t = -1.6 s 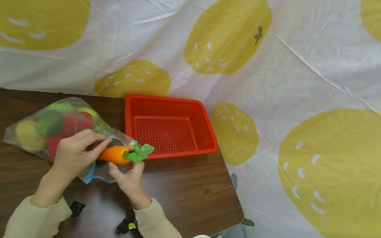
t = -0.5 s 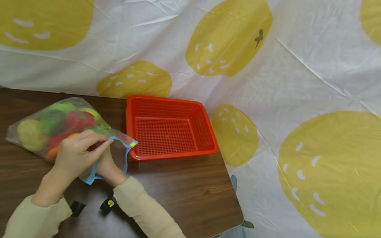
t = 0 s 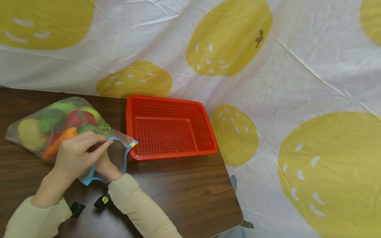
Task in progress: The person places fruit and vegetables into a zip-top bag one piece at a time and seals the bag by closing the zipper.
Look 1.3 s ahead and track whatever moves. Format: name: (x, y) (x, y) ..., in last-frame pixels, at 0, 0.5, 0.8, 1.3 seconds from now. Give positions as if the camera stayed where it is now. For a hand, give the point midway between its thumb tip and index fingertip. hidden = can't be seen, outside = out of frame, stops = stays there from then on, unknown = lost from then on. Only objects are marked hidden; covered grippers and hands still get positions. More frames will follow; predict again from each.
left hand: (112, 143) (101, 155) (90, 180) unknown

